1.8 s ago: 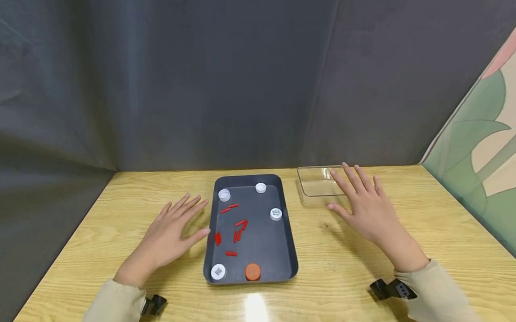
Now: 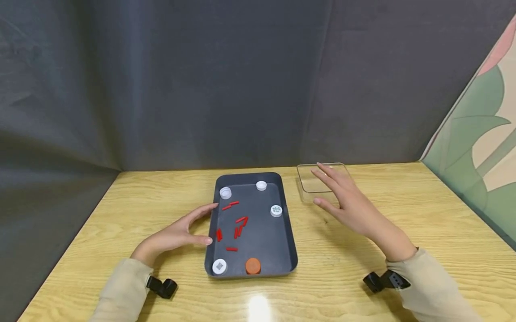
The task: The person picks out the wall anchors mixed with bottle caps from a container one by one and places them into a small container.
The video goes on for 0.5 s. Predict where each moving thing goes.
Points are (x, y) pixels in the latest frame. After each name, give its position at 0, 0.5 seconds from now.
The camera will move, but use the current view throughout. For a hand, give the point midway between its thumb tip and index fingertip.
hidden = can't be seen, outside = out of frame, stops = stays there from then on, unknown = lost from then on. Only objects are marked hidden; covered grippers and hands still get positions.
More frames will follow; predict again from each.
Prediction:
right hand: (318, 185) (290, 191)

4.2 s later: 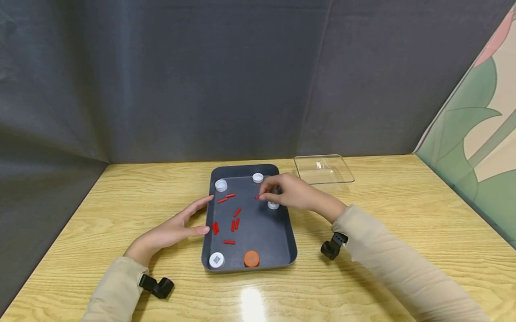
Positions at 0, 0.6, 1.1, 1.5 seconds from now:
red wall anchor: (258, 198) (272, 188) (284, 181) (294, 173)
right hand: (265, 200) (278, 190) (290, 182) (301, 175)

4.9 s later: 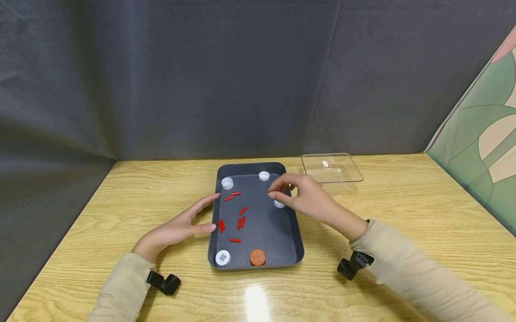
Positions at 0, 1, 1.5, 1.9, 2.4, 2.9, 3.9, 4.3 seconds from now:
red wall anchor: (243, 222) (243, 222) (243, 222) (243, 222) (243, 221) (243, 220) (248, 215) (254, 207)
right hand: (275, 196) (249, 220) (248, 223) (247, 224) (247, 225) (247, 224) (252, 218) (259, 210)

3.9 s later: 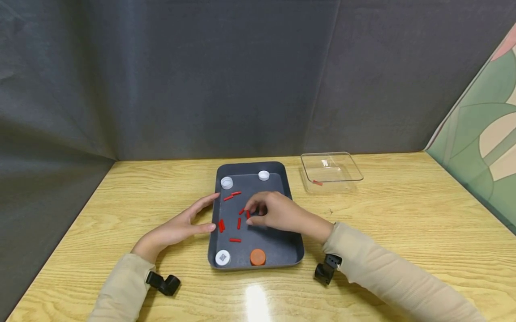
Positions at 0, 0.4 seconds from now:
right hand: (252, 218) (259, 210)

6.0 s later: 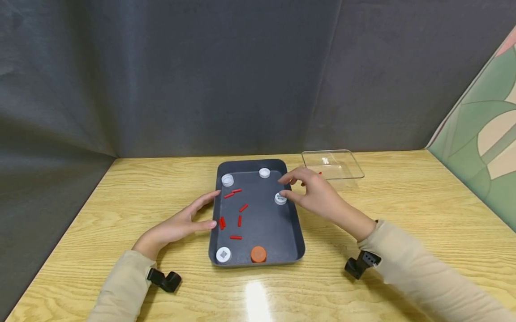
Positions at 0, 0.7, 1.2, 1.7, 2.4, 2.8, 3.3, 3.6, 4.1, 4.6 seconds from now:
red wall anchor: (239, 221) (239, 221) (239, 221) (239, 221) (240, 220) (240, 220) (241, 219) (241, 217) (246, 213) (256, 206)
right hand: (286, 189) (261, 205) (250, 209) (246, 216) (243, 222) (243, 223) (243, 223) (244, 221) (250, 216) (259, 210)

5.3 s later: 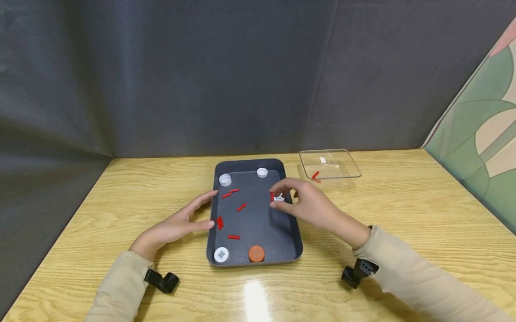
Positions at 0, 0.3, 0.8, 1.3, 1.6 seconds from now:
red wall anchor: (272, 197) (283, 191) (300, 182) (314, 171) (322, 164)
right hand: (276, 200) (288, 194) (304, 185) (318, 175) (326, 168)

